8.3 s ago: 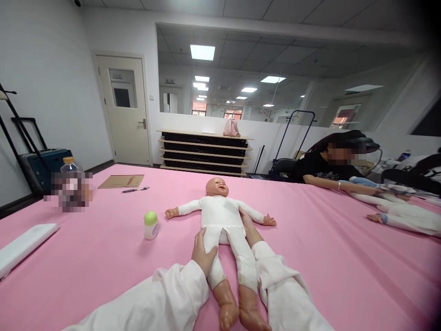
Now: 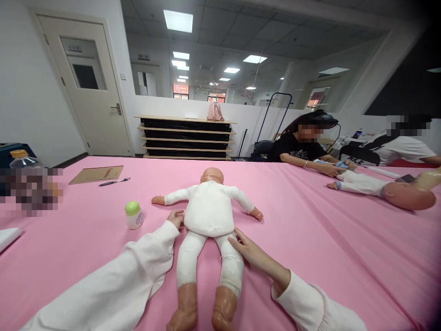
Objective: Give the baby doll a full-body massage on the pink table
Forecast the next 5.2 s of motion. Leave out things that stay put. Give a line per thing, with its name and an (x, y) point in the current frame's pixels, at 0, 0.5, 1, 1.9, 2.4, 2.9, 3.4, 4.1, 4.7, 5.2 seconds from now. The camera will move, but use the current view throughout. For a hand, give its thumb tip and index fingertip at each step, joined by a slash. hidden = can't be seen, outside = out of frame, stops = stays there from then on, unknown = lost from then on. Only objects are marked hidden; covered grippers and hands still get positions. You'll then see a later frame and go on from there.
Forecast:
left hand: (184, 215)/(187, 210) (203, 211)/(202, 199) (205, 208)/(202, 207) (210, 195)/(207, 187) (210, 195)/(208, 186) (208, 194)/(203, 184) (208, 195)/(196, 185) unknown
right hand: (228, 234)/(222, 223) (219, 201)/(217, 188) (213, 196)/(217, 190) (201, 172)/(212, 166) (213, 173)/(216, 173) (206, 178)/(206, 169) (208, 179)/(206, 174) stops

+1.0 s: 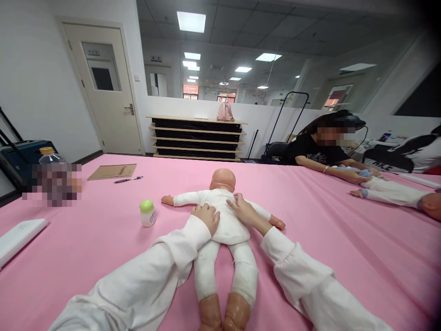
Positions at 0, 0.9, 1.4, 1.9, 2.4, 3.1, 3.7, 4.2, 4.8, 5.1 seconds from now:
left hand: (218, 211)/(215, 210) (223, 198)/(220, 189) (222, 198)/(220, 189) (221, 197)/(215, 186) (220, 197)/(208, 187) unknown
right hand: (226, 199)/(230, 193) (213, 174)/(224, 168) (226, 175)/(228, 175) (218, 180)/(218, 170) (220, 181)/(218, 176) (220, 182)/(218, 175) (220, 182)/(218, 175) (219, 183)/(218, 174) (217, 218)/(210, 208) (205, 210)/(194, 210)

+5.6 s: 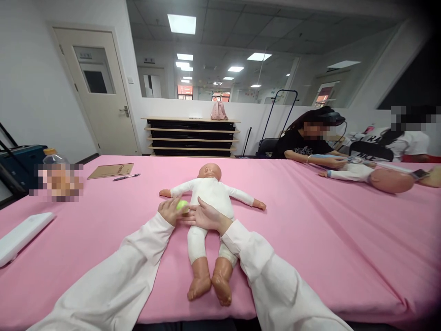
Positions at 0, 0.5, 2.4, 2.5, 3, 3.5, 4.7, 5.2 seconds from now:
small white bottle with green cap: (179, 208) (173, 206) (160, 203) stops
left hand: (183, 207)/(181, 200) (178, 207)/(176, 197) (223, 209)/(223, 190) (213, 196)/(213, 182) (213, 197)/(217, 187) (204, 200)/(210, 196) (211, 204)/(216, 200) (209, 201)/(211, 190)

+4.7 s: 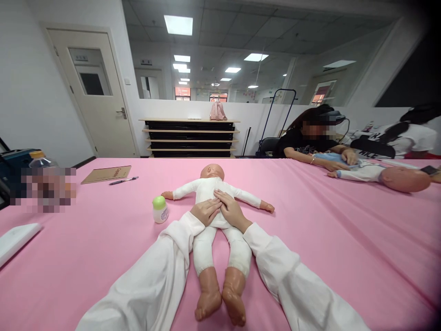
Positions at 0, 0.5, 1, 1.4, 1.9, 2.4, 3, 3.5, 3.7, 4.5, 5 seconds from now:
left hand: (217, 210)/(222, 205) (214, 206)/(215, 193) (219, 213)/(224, 211) (215, 207)/(219, 200) (210, 204)/(215, 204) (212, 208)/(218, 199) (210, 211)/(215, 208) (208, 207)/(213, 205) (212, 208)/(219, 202) (215, 190)/(214, 181) (220, 208)/(221, 196)
right hand: (222, 203)/(213, 193) (219, 200)/(218, 188) (222, 202)/(212, 193) (224, 198)/(222, 190) (224, 197)/(218, 194) (220, 199)/(217, 189) (209, 195)/(198, 192) (215, 196)/(214, 185) (218, 206)/(217, 193) stops

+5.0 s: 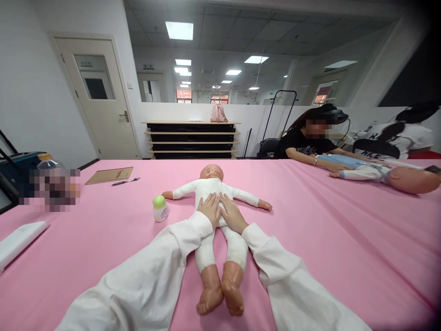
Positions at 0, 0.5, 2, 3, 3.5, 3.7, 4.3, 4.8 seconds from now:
left hand: (218, 208)/(219, 196) (215, 190)/(214, 182) (200, 197)/(204, 190) (204, 194)/(205, 189) stops
right hand: (218, 207)/(216, 196) (218, 207)/(215, 197) (214, 201)/(213, 190) (225, 191)/(223, 183) (229, 191)/(228, 186) (237, 192)/(238, 187) (238, 191)/(239, 188) (233, 193)/(234, 187)

